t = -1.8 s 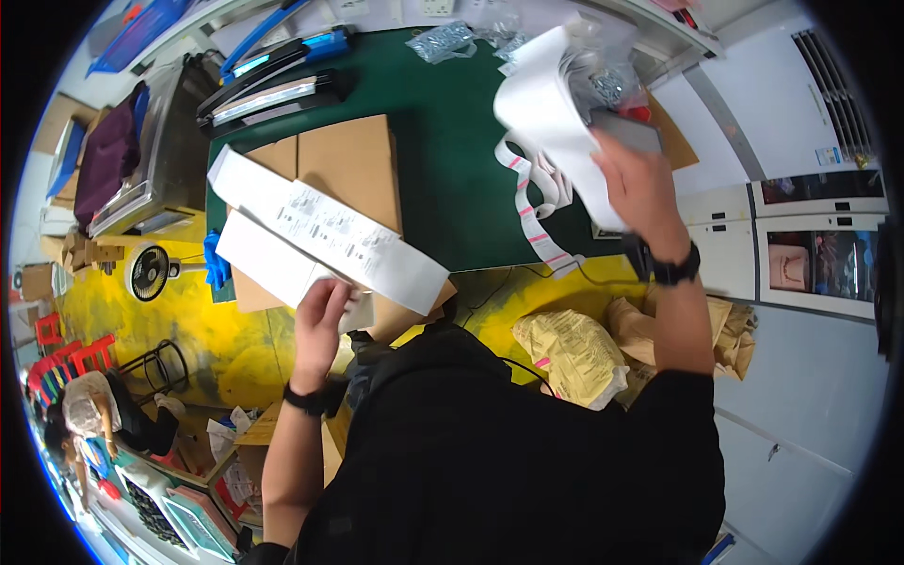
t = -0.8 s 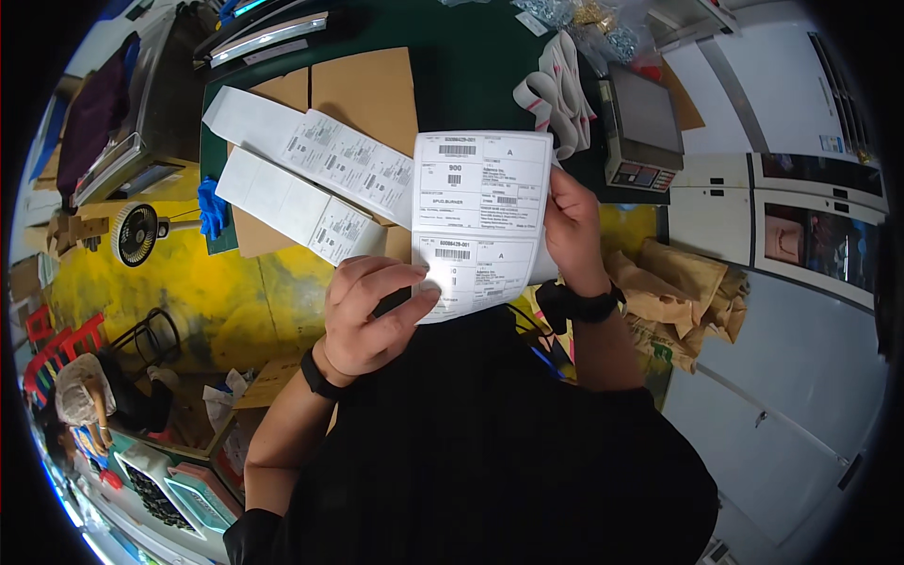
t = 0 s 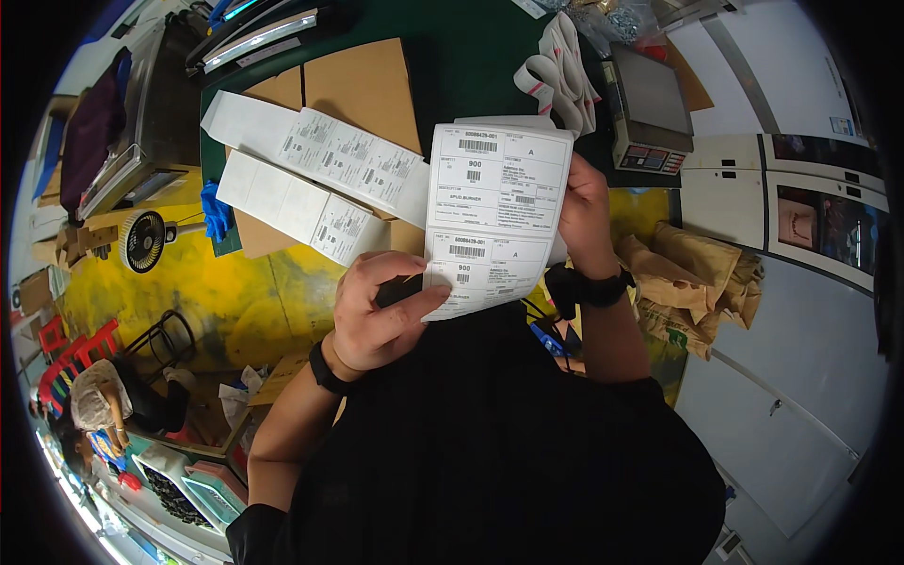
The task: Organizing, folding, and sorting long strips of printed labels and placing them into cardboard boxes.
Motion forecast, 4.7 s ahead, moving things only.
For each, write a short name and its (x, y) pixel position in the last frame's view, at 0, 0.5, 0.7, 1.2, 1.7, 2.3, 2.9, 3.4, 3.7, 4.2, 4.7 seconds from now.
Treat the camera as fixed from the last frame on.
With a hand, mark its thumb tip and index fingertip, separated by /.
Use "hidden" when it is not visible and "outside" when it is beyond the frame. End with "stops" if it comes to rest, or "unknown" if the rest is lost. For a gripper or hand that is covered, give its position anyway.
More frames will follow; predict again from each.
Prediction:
folded white barcode label bundle: (497, 212) (510, 194) (510, 180) (429, 221) (384, 207) (402, 218) (402, 207) (349, 207) (305, 204) (276, 221) (256, 220)
left hand: (417, 307)/(443, 291) (435, 321)/(454, 315) (432, 315)/(454, 306) (340, 198)/(393, 185) (310, 197)/(313, 170) (286, 187)/(285, 166) (346, 214)/(388, 181) (248, 209)/(280, 171) (160, 227)/(187, 175) (120, 240)/(141, 188) (127, 245)/(148, 194)
right hand: (537, 175)/(526, 153) (550, 161)/(541, 137) (557, 154)/(547, 129) (506, 232)/(477, 208) (505, 261)/(485, 251) (517, 260)/(497, 249) (469, 232)/(447, 206) (484, 219)/(458, 224) (507, 253)/(463, 271) (529, 292)/(501, 278) (545, 270)/(514, 247)

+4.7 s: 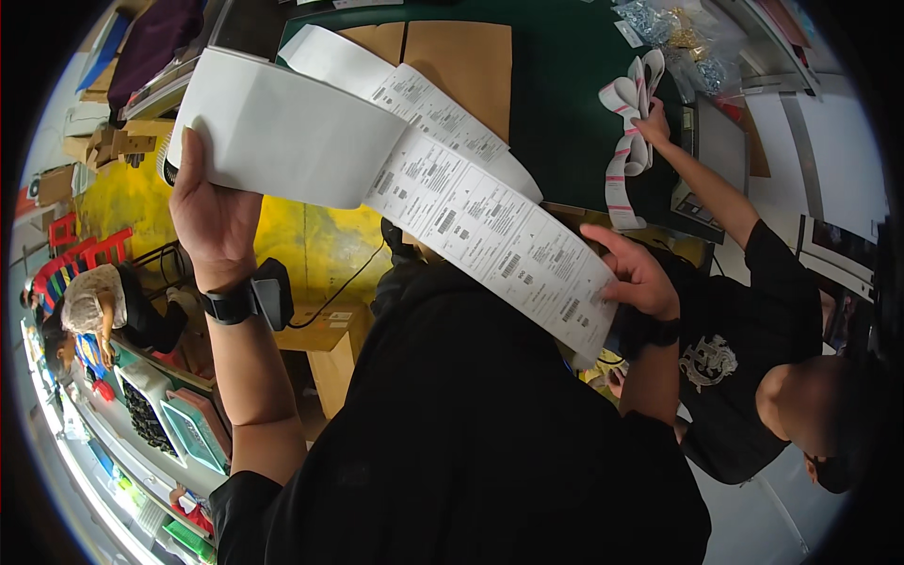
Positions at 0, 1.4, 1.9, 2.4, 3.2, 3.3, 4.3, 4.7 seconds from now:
folded white barcode label bundle: (353, 155) (539, 195) (588, 177) (627, 101) (627, 115) stops
left hand: (182, 145)/(221, 98) (526, 233)/(537, 218) (543, 213)/(544, 194) (420, 218)/(432, 214) (363, 224)/(379, 227) (365, 221)/(380, 225) (432, 278)/(429, 284) (505, 358)/(497, 358)
right hand: (607, 290)/(581, 261) (570, 226)/(559, 202) (594, 215)/(592, 189) (631, 112)/(639, 104) (549, 198)/(557, 188) (546, 215)/(553, 205) (480, 403)/(472, 401) (505, 426)/(498, 421)

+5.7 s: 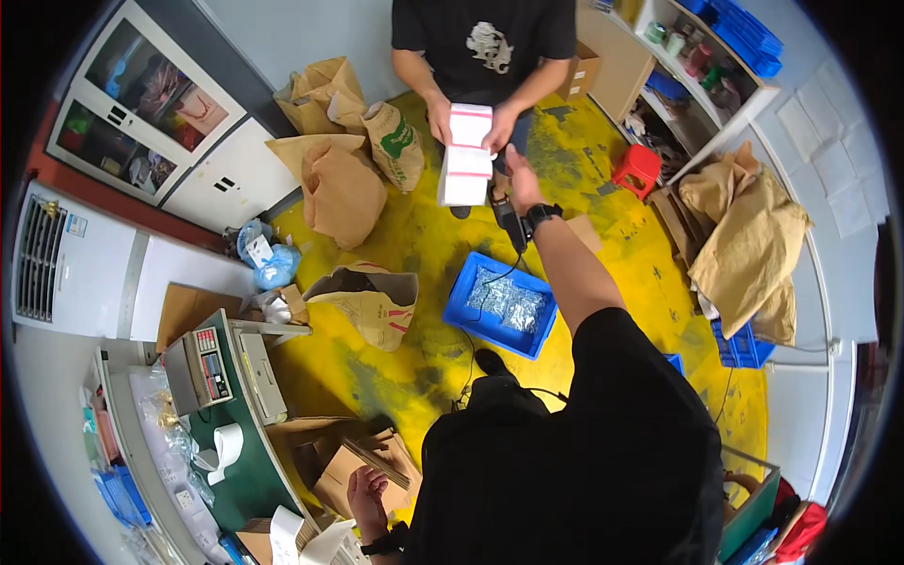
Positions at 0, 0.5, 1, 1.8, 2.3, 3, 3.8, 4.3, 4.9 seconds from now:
large pink-striped label bundle: (468, 153) (462, 165) (386, 264) (342, 345) (335, 369) (345, 393) (377, 406) (382, 415) (384, 429)
short pink-striped label strip: hidden hidden hidden hidden hidden (392, 309) (430, 310) (466, 275) (507, 268)
left hand: (358, 471)/(368, 469) (377, 448)/(389, 445) (357, 358)/(349, 345) (401, 398)/(385, 378) (394, 419)/(356, 403) (385, 434)/(353, 419) (400, 449)/(401, 431) (403, 472)/(406, 459) (379, 467)/(379, 455)
right hand: (509, 148)/(503, 152) (472, 163)/(463, 160) (422, 244)/(405, 241) (397, 319)/(376, 326) (391, 327)/(369, 339) (376, 367)/(353, 364) (405, 336)/(390, 334) (461, 281)/(449, 278) (504, 271)/(507, 268)

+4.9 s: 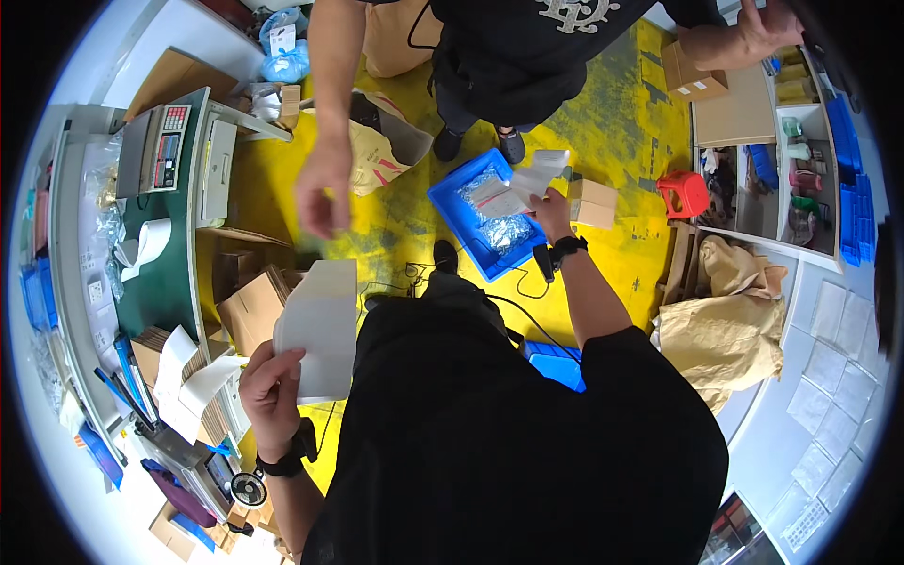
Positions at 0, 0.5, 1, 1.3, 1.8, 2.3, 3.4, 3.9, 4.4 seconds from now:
large pink-striped label bundle: (319, 328) (327, 288) (294, 304) (310, 299) (245, 262) (277, 407) (192, 409) (168, 425) (148, 442)
short pink-striped label strip: (523, 186) (475, 190) (475, 190) (475, 190) (475, 190) (475, 190) hidden hidden hidden
left hand: (295, 364)/(301, 353) (298, 356)/(305, 345) (298, 381)/(303, 372) (308, 378)/(311, 358) (301, 396)/(255, 365) (275, 426)/(239, 402) (225, 447)/(205, 437) (222, 474)/(199, 462) (229, 486)/(209, 472)
right hand: (527, 195)/(530, 194) (463, 240)/(461, 247) (327, 230)/(314, 253) (304, 234)/(286, 254) (231, 217)/(209, 206) (176, 253)/(148, 255) (59, 173)/(59, 183) (42, 216)/(39, 227) unknown

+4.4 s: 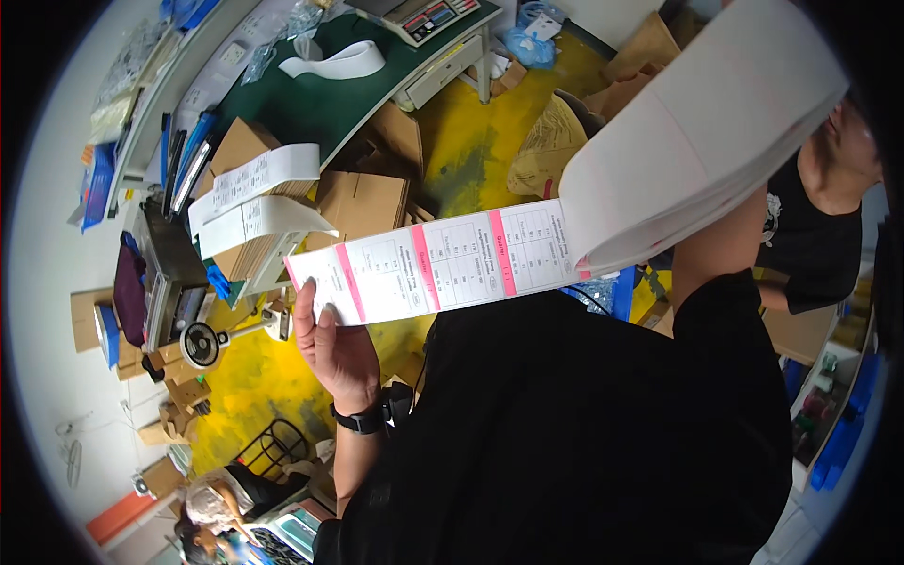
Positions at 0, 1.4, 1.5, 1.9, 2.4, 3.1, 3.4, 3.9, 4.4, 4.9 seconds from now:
large pink-striped label bundle: (664, 162) (646, 149) (644, 152) (625, 160) (607, 163) (634, 180) (653, 201) (703, 208) (716, 226) (700, 223)
left hand: (326, 316)/(307, 280) (361, 323)/(326, 257) (363, 324)/(333, 260) (353, 327)/(330, 266) (346, 326)/(325, 266) (352, 304)/(342, 242) (362, 287)/(358, 221) (407, 241)/(402, 180) (606, 224)/(616, 185) (650, 248)/(653, 233)
right hand: (756, 29)/(756, 27) (749, 7)/outside (749, 12)/outside (737, 12)/outside outside (755, 18)/outside (789, 52)/(763, 7) unknown

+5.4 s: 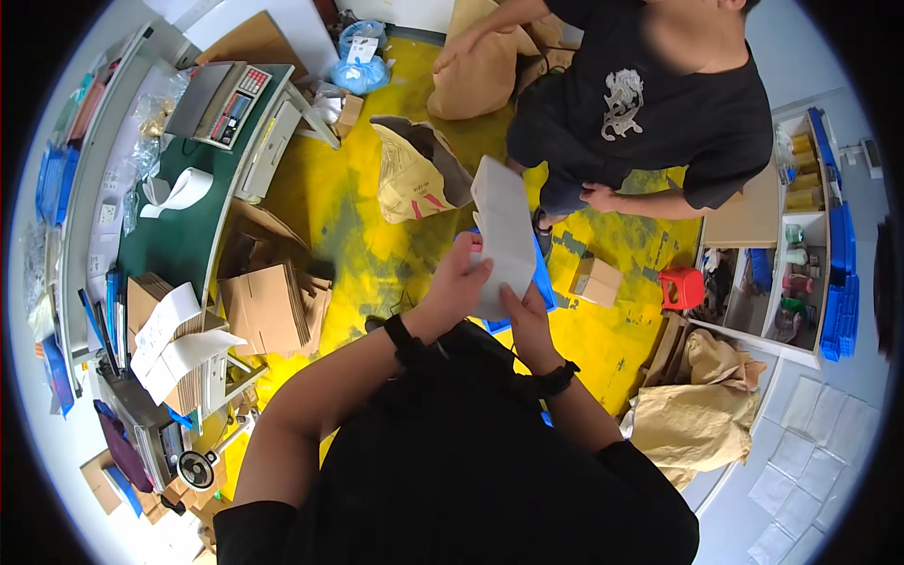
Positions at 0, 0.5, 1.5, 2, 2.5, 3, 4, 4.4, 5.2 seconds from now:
folded white barcode label bundle: (177, 192) (177, 192) (177, 192) (177, 192) (169, 203) (190, 175) (174, 190) stops
long white barcode label strip: (162, 325) (162, 325) (162, 325) (162, 325) (162, 325) (162, 325) (158, 340) (159, 334) (166, 304)
large pink-striped label bundle: (504, 237) (516, 259) (499, 219) (499, 219) hidden hidden hidden hidden hidden
left hand: (491, 262)/(486, 245) (385, 277)/(387, 272) (278, 399)/(284, 395) (257, 387)/(262, 383) (303, 422)/(307, 418) (292, 401)/(298, 398) (196, 389)/(202, 387) (181, 380)/(185, 378) (165, 329)/(174, 327)
right hand: (504, 288)/(499, 268) (531, 259)/(525, 250) (423, 266)/(422, 268) (277, 302)/(285, 293) (172, 208)/(166, 194) (194, 179)/(199, 171) (173, 301)/(179, 290) (181, 280)/(186, 275) (197, 238)/(202, 237)

